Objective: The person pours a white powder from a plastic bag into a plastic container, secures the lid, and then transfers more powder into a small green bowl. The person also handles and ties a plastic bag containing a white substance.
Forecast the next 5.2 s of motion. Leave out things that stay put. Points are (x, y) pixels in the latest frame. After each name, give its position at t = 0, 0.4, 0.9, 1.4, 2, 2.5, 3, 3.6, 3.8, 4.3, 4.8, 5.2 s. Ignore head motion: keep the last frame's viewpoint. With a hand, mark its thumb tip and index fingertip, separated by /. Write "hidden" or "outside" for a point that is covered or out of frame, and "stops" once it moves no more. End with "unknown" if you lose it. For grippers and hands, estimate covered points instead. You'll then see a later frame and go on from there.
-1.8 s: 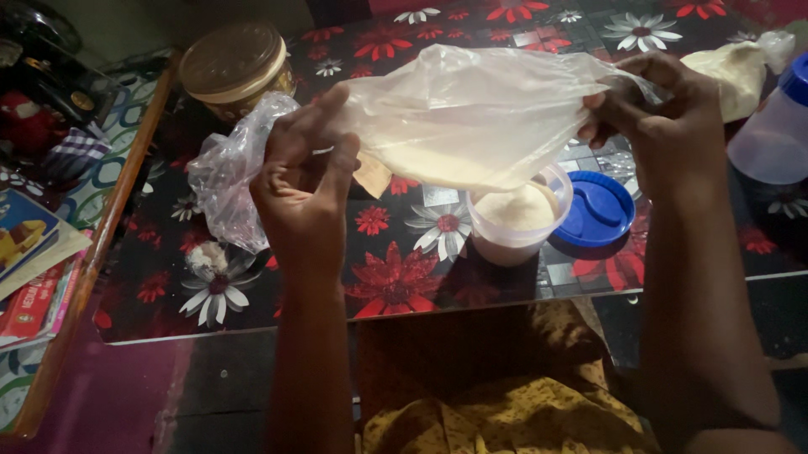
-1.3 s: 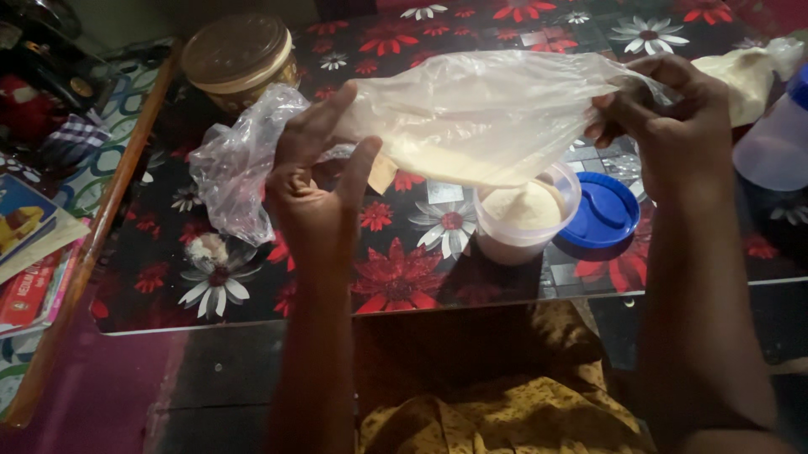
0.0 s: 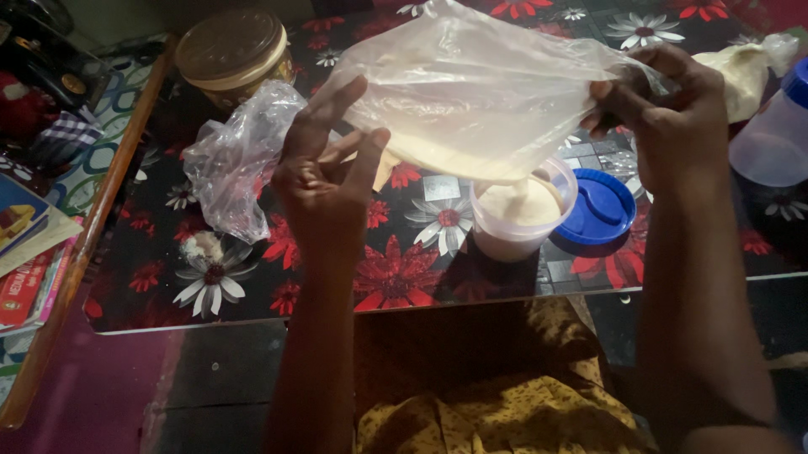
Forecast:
clear plastic powder bag: (473, 98) (479, 90) (491, 85) (501, 83) (511, 74) (517, 74) (529, 77) (513, 82) (516, 84) (510, 95) (413, 102) (367, 163)
left hand: (378, 126)/(372, 109) (367, 115)/(372, 79) (391, 78)/(396, 56) (425, 82)/(410, 31) (449, 82)/(440, 30) (456, 92)/(451, 30) (464, 100)/(461, 37) (439, 126)/(434, 53) (433, 136)/(423, 66) (430, 164)/(416, 96) (327, 191)/(272, 152) (324, 223)/(299, 205)
right hand: (599, 83)/(612, 67) (601, 82)/(610, 80) (607, 91)/(614, 91) (606, 96)/(615, 94) (619, 101)/(626, 102) (628, 111)/(625, 108) (634, 108)/(635, 105) (628, 112)/(629, 113) (632, 109)/(640, 114) (624, 123)/(630, 121) (688, 134)/(710, 103) (567, 235)/(579, 209)

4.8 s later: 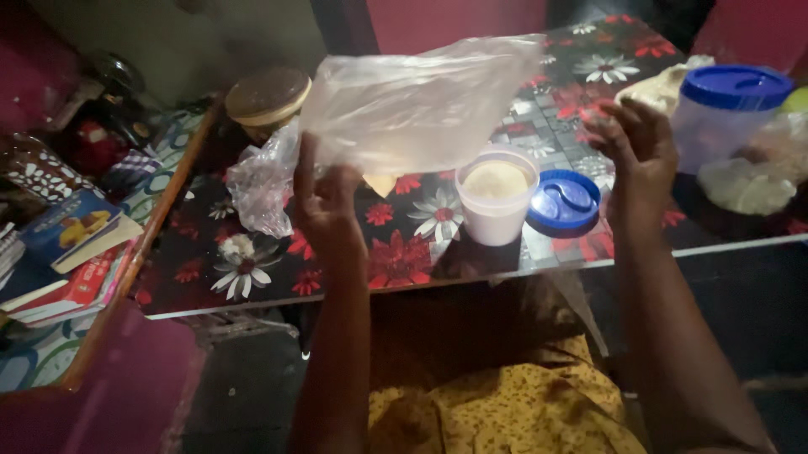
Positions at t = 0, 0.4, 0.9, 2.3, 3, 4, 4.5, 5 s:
clear plastic powder bag: (410, 111) (377, 178) (365, 214) stops
translucent plastic container of powder: (496, 202) (496, 202) (496, 202) (481, 214) (474, 214) (477, 217) (470, 220) (460, 205)
round blue lid: (563, 201) (554, 203) (610, 185) (486, 176) (484, 179) (485, 180) (478, 181) (475, 177)
left hand: (346, 173)/(308, 143) (339, 225)/(319, 213) (406, 245)/(353, 207) (504, 229)/(460, 170) (504, 227)/(463, 173) (499, 231)/(461, 172) (494, 236)/(457, 175) (499, 234)/(475, 180)
right hand: (610, 126)/(625, 106) (545, 231)/(554, 209) (673, 184)/(653, 177) (486, 221)/(501, 143) (487, 228)/(505, 132) (496, 221)/(477, 155) (484, 225)/(477, 148) (453, 206)/(486, 146)

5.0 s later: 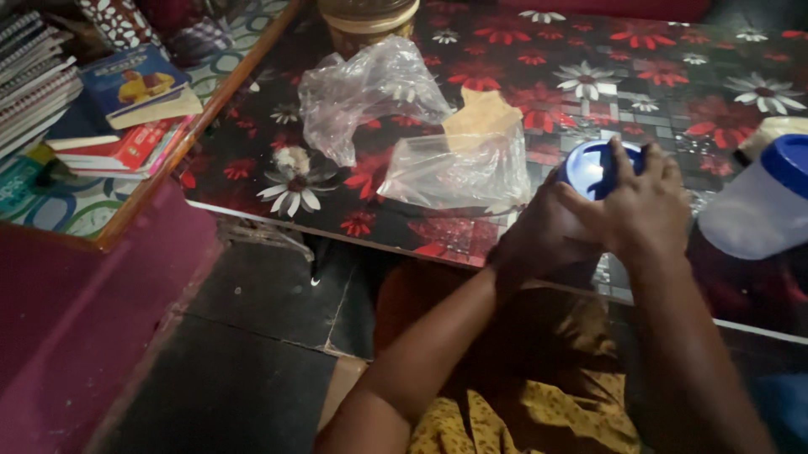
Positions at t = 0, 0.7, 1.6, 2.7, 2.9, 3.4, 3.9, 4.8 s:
translucent plastic container of powder: (583, 199) (580, 218) (589, 222) (526, 223) (418, 202) (305, 170) (316, 163) (316, 163)
round blue lid: (601, 170) (601, 171) (603, 175) (547, 179) (423, 150) (285, 132) (297, 125) (297, 125)
left hand: (618, 248)/(609, 175) (614, 246)/(595, 164) (619, 246)/(597, 163) (550, 230)/(510, 154) (450, 198)/(389, 140) (327, 183)/(255, 151) (453, 212)/(419, 164) (523, 234)/(515, 201)
right hand: (556, 194)/(621, 137) (554, 192)/(623, 137) (576, 221)/(626, 139) (625, 215)/(631, 195) (586, 223)/(602, 195) (576, 235)/(594, 209) (583, 233)/(597, 210) outside

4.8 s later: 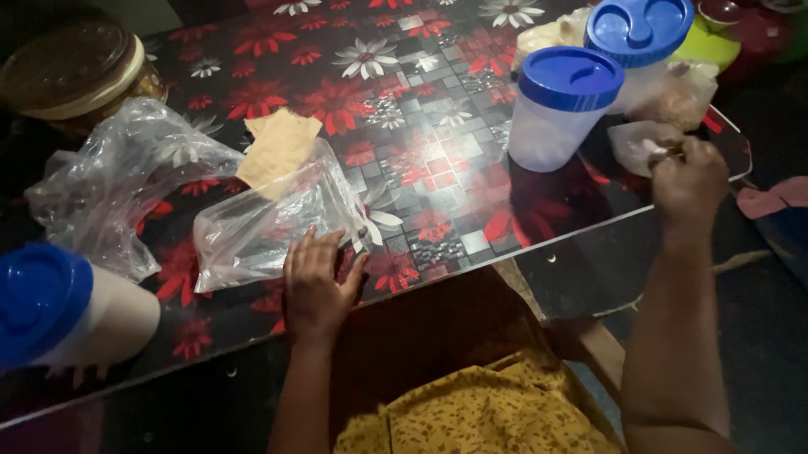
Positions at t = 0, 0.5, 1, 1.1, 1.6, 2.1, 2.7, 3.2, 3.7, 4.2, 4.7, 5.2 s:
small knotted bag of white powder: (646, 148) (464, 201) (387, 234) (384, 228) (394, 221) (415, 212) (434, 217) (422, 222) (398, 241) (382, 240) (382, 231) (384, 232)
left hand: (365, 257)/(340, 231) (369, 238)/(357, 217) (394, 221)/(390, 207) (395, 223)/(390, 210) (401, 228)/(390, 212) (403, 226)/(395, 218) (406, 231)/(398, 219) (396, 227)/(388, 220) (393, 227)/(389, 216) (397, 231)/(386, 224) (407, 241)/(395, 230) (403, 233)/(394, 222)
right hand: (669, 165)/(671, 152) (481, 182)/(478, 161) (425, 212)/(408, 201) (427, 210)/(410, 199) (415, 212)/(410, 205) (413, 229)/(414, 219) (408, 244)/(408, 215) (410, 243)/(408, 221) (415, 227)/(409, 212) (411, 238)/(408, 223) (405, 247)/(409, 227) (407, 252)/(411, 225)

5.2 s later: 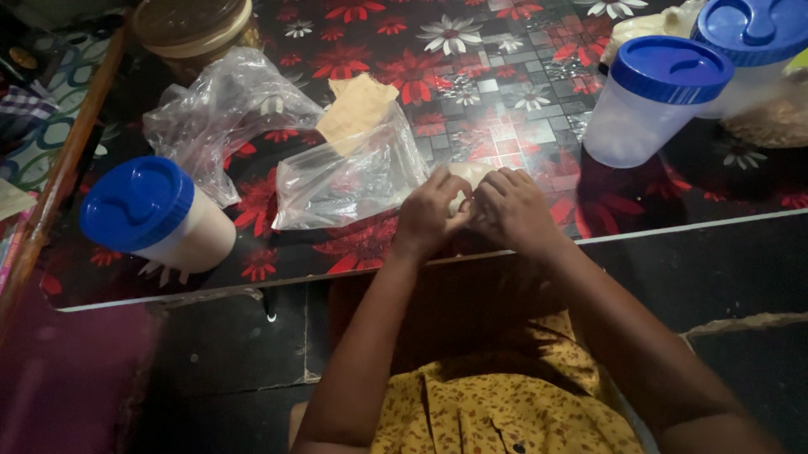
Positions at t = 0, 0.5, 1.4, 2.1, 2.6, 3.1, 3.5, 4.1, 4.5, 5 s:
small knotted bag of white powder: (470, 184) (468, 186) (465, 187) (472, 197) (467, 193) (473, 199) (479, 201) (468, 201) stops
left hand: (470, 203)/(464, 191) (469, 215)/(460, 199) (463, 212)/(456, 201) (464, 207)/(458, 197) (461, 203)/(451, 195) (455, 199)/(448, 193) (459, 199)/(462, 185) (453, 187)/(443, 176) (456, 191)/(449, 181) (437, 175)/(436, 172)
right hand: (469, 223)/(480, 197) (471, 227)/(474, 202) (473, 212)/(475, 197) (472, 223)/(479, 201) (471, 209)/(471, 195) (481, 213)/(477, 201) (485, 196)/(485, 186) (483, 190)/(484, 182) (479, 197)/(472, 183) (490, 183)/(492, 179)

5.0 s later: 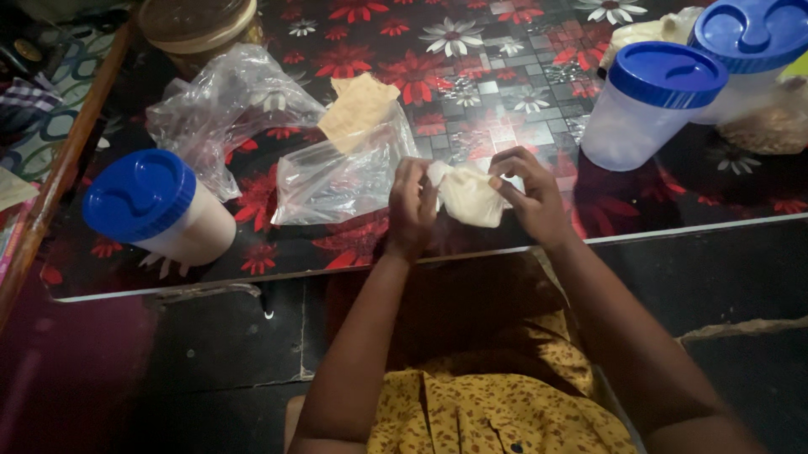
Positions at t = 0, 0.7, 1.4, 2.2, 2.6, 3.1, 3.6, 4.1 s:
small knotted bag of white powder: (471, 197) (477, 203) (474, 203) (468, 215) (454, 191) (460, 207) (456, 197) (451, 209)
left hand: (438, 174)/(438, 171) (466, 189)/(462, 174) (427, 184)/(422, 176) (457, 192)/(451, 190) (384, 166)/(381, 172) (437, 201)/(431, 172) (378, 190)/(383, 155) (366, 183)/(380, 126)
right hand: (491, 184)/(493, 180) (490, 189)/(492, 182) (502, 182)/(494, 178) (470, 206)/(479, 198) (526, 181)/(539, 178) (483, 218)/(464, 193) (526, 191)/(546, 171) (647, 119)/(749, 54)

